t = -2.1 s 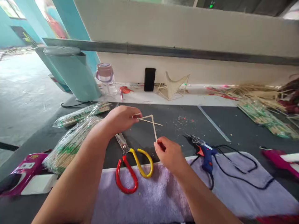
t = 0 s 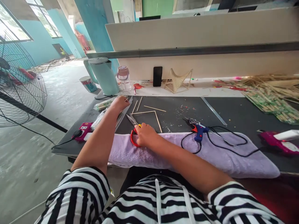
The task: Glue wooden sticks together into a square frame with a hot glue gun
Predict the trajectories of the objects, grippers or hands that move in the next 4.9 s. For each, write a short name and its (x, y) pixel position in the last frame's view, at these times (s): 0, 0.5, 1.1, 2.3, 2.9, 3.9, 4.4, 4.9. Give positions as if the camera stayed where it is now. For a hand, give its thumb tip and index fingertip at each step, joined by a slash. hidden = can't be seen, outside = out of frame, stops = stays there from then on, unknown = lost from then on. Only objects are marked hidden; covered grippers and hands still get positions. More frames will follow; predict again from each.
red and yellow scissors: (136, 127) (121, 132) (129, 128) stops
blue hot glue gun: (198, 128) (198, 128) (198, 128) (198, 128) (198, 128) (198, 128) (198, 128) (203, 121)
wooden stick: (143, 113) (143, 113) (147, 111) (148, 107) stops
wooden stick: (135, 107) (135, 107) (135, 107) (135, 107) (134, 102) (139, 91) (147, 120) (144, 121)
left hand: (129, 104)/(128, 104) (133, 108)/(133, 107) (143, 112)/(142, 112) (135, 108)/(137, 107) (137, 110)/(138, 110) (148, 95)/(146, 96) (163, 118)/(165, 120) (160, 118)/(162, 120)
right hand: (139, 138)/(138, 129) (125, 137)/(122, 136) (158, 123)/(159, 125) (161, 115)/(161, 114) (160, 118)/(160, 122) (160, 112)/(158, 115) (202, 126)/(204, 130) (204, 123)/(207, 128)

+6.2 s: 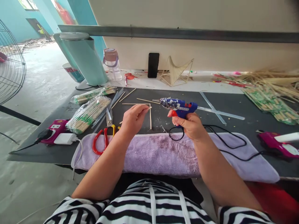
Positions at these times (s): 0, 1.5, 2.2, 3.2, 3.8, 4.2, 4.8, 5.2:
blue hot glue gun: (179, 106) (180, 110) (181, 108) (177, 108) (172, 107) (173, 106) (173, 107) (177, 105)
left hand: (148, 109)/(150, 111) (146, 109)/(149, 110) (147, 109)/(147, 111) (145, 110)/(144, 114) stops
right hand: (173, 117)/(171, 115) (176, 119)/(173, 121) (178, 116)/(174, 115) (174, 115)/(170, 116) (174, 113)/(170, 117) (175, 113)/(170, 116) (172, 116)/(169, 115) (176, 111)/(172, 111)

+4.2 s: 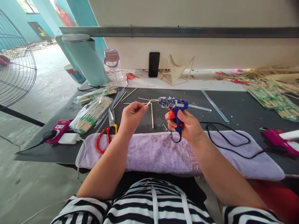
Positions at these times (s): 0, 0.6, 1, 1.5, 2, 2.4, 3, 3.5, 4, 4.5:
blue hot glue gun: (175, 105) (175, 105) (179, 103) (195, 122) (193, 125) (196, 124) stops
wooden stick: (152, 116) (152, 116) (152, 116) (152, 116) (152, 116) (153, 115) (151, 115) (151, 114) (155, 106) (151, 108)
wooden stick: (140, 111) (142, 112) (142, 117) (139, 115) (140, 116) (125, 108) (119, 110) (126, 114) (134, 123) (136, 126)
left hand: (149, 107)/(146, 110) (150, 106)/(146, 110) (150, 107)/(146, 111) (147, 103)/(143, 109) (149, 107)/(145, 110) (131, 96)/(127, 101) (127, 97)/(123, 102) (136, 114)/(133, 113) (144, 126)/(146, 124) (147, 127)/(150, 128)
right hand: (177, 111)/(172, 114) (174, 114)/(171, 114) (178, 109)/(174, 110) (197, 120)/(191, 122) (182, 122)/(183, 126) (152, 121)/(153, 118) (152, 119)/(153, 121) (152, 119)/(153, 119) (152, 108)/(155, 110) (150, 109)/(152, 111)

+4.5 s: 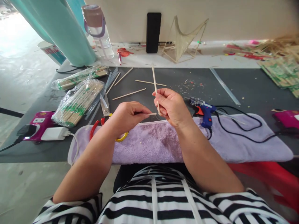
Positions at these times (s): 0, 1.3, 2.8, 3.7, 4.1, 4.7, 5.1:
wooden stick: (156, 90) (152, 98) (158, 96) stops
left hand: (149, 115)/(153, 116) (144, 110)/(145, 112) (153, 111)/(153, 116) (152, 111)/(152, 117) stops
right hand: (152, 91)/(155, 95) (164, 110)/(153, 107) (165, 113)/(158, 112) stops

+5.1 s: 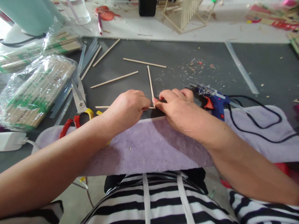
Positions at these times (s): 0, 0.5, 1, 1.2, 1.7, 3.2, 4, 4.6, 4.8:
left hand: (145, 105)/(145, 114) (145, 106)/(145, 113) (144, 106)/(145, 113) (144, 106)/(145, 113) (144, 107)/(146, 113) (145, 106)/(145, 108) (139, 105)/(139, 111) stops

